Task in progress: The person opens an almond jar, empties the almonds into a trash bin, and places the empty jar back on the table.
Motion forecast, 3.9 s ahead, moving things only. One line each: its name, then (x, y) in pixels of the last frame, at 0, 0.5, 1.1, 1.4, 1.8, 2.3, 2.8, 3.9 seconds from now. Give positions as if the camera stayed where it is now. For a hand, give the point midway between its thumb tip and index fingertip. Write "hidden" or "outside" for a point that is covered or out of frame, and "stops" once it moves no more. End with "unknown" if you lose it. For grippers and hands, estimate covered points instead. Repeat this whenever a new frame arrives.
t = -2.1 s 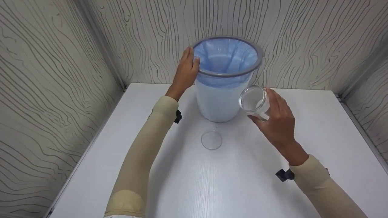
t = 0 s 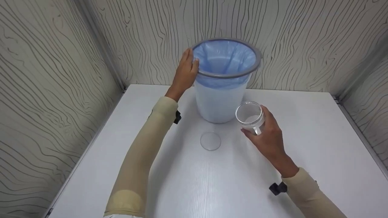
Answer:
clear plastic almond jar: (251, 118) (250, 121) (251, 124) (250, 126) (249, 129) (246, 131) (242, 135) (239, 139)

